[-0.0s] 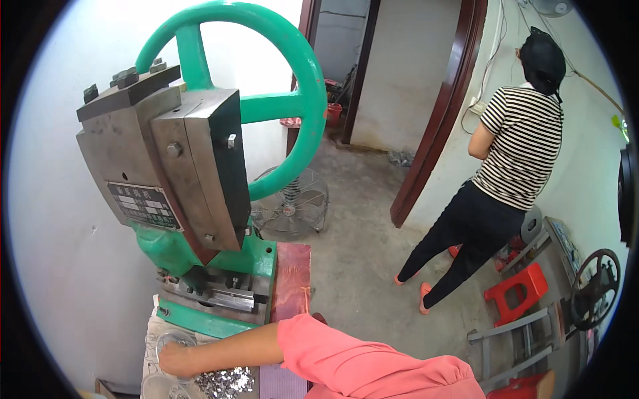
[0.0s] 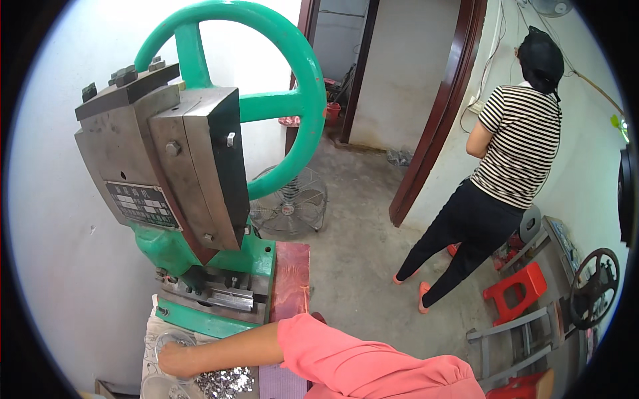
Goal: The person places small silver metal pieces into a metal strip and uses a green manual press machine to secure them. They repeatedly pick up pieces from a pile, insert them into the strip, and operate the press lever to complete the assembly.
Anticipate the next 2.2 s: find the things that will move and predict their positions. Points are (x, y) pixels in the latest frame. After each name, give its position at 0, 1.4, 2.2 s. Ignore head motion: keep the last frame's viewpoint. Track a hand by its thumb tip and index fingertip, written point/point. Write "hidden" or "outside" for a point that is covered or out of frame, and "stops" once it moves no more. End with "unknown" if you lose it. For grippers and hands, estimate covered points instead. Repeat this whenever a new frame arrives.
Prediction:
small silver metal piece: hidden (175, 363) (164, 353)
left hand: outside outside (167, 355)/(154, 347)
right hand: (178, 369)/(176, 365) (179, 363)/(179, 360) (161, 350)/(164, 353)

